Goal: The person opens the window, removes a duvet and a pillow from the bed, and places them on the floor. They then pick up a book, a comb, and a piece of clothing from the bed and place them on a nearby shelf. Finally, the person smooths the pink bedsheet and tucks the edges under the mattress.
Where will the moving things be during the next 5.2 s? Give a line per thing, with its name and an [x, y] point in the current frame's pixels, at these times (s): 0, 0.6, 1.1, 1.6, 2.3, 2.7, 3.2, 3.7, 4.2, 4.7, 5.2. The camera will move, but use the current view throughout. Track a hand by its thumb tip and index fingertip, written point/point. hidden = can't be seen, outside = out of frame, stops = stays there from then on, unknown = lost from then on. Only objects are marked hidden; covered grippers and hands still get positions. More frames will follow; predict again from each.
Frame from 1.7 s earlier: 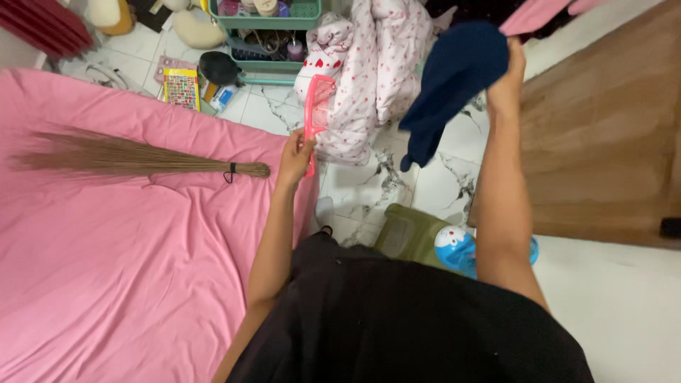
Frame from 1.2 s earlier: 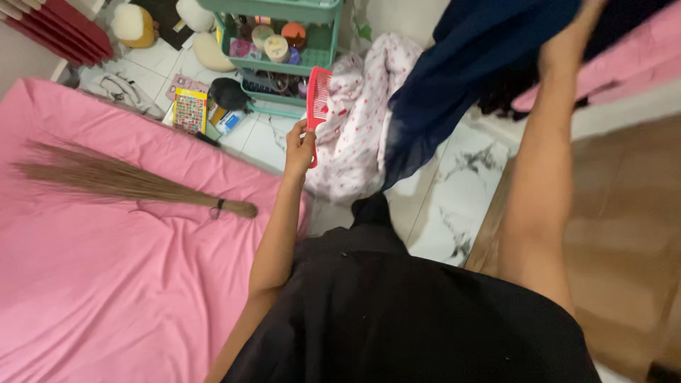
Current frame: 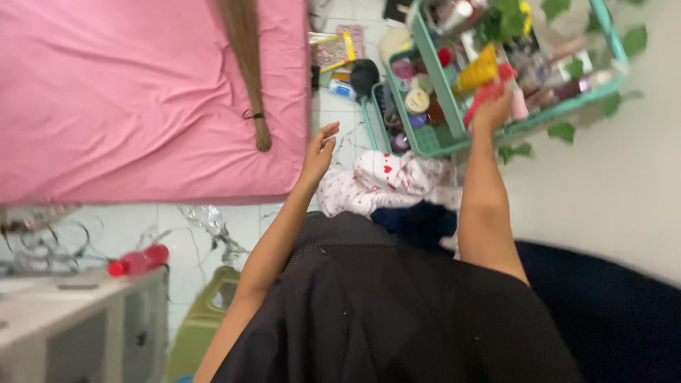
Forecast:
left hand: [333, 141]/[337, 126] [290, 195]/[287, 179] [158, 272]/[151, 261] outside outside outside outside outside outside outside outside
right hand: [496, 95]/[505, 87] [342, 141]/[336, 128] [192, 178]/[184, 177] [18, 229]/[11, 228] outside outside outside outside outside outside outside

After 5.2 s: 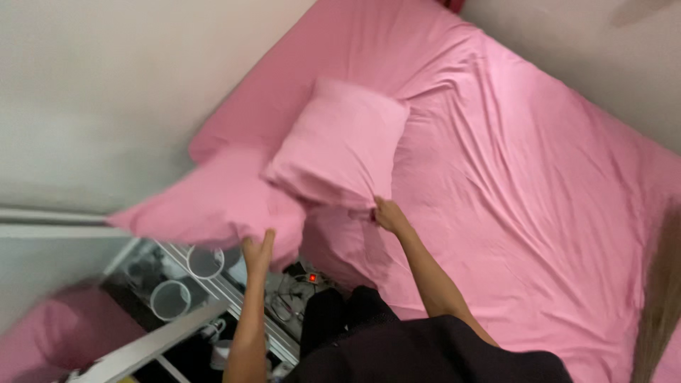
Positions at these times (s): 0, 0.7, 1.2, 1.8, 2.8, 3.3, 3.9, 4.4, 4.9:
pink pillow: [218, 202] [357, 208] [676, 382] outside outside stops
pink pillow: [343, 144] [496, 334] outside outside outside outside stops
left hand: [271, 232]/[263, 229] [423, 346]/[410, 307] outside outside outside outside outside outside outside
right hand: [372, 215]/[372, 214] outside outside outside outside outside outside outside outside

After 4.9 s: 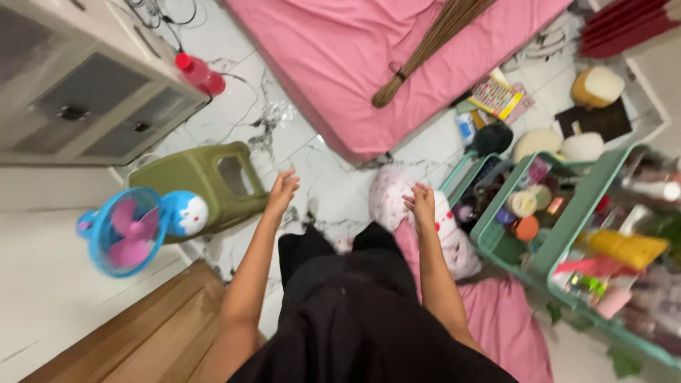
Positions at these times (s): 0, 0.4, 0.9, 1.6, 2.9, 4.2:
pink bedsheet: [367, 59] [367, 59] [367, 59] [362, 160] [350, 143] outside
left hand: [292, 181]/[293, 172] [322, 149]/[324, 145] [330, 142]/[331, 139] [341, 155]/[342, 155] [345, 158]/[343, 158] [306, 147]/[306, 142]
right hand: [416, 189]/[417, 183] [415, 149]/[417, 147] [381, 146]/[379, 142] [371, 162]/[370, 160] [357, 164]/[359, 164] [332, 158]/[329, 157]

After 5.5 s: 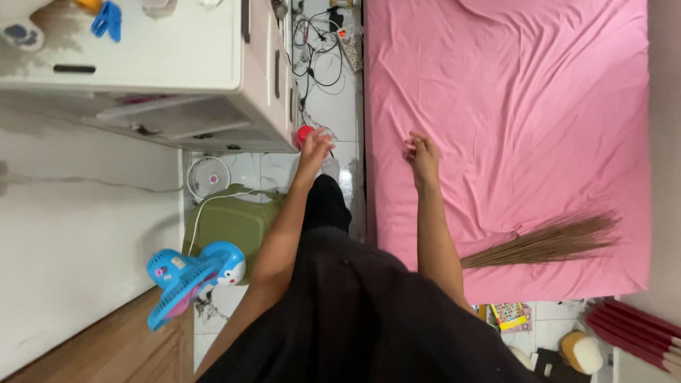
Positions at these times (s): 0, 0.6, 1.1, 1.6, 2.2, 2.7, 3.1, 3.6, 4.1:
left hand: [325, 140]/[324, 130] outside outside outside outside outside outside outside outside
right hand: [416, 141]/[410, 135] outside outside outside outside outside outside outside outside

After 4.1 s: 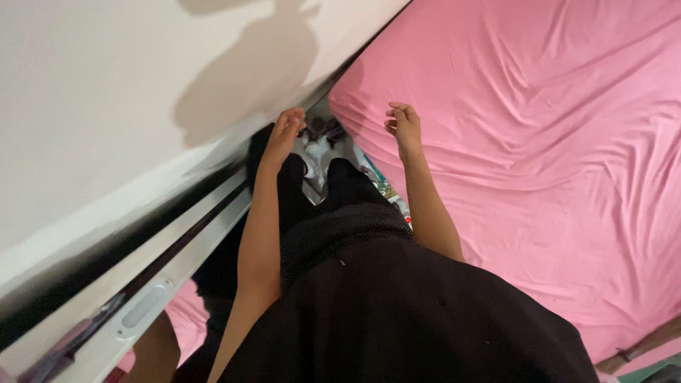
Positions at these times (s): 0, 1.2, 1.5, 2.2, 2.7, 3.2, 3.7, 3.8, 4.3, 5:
pink bedsheet: [543, 154] [543, 154] [543, 154] [419, 107] [412, 112] [423, 101] [421, 106] [418, 105] [406, 99] [416, 105]
left hand: [296, 119]/[302, 111] [304, 112]/[309, 110] [315, 117]/[319, 116] [330, 105]/[336, 106] [326, 116]/[331, 116] [331, 106]/[333, 104] [339, 95]/[341, 94] [337, 93]/[339, 91] [320, 85]/[322, 84] [338, 76]/[339, 74]
right hand: [396, 112]/[391, 106] [374, 117]/[371, 114] [346, 106]/[352, 96] [331, 98]/[334, 97] [331, 99]/[334, 100] [335, 96]/[335, 95] [346, 90]/[341, 86] [347, 86]/[342, 83] stops

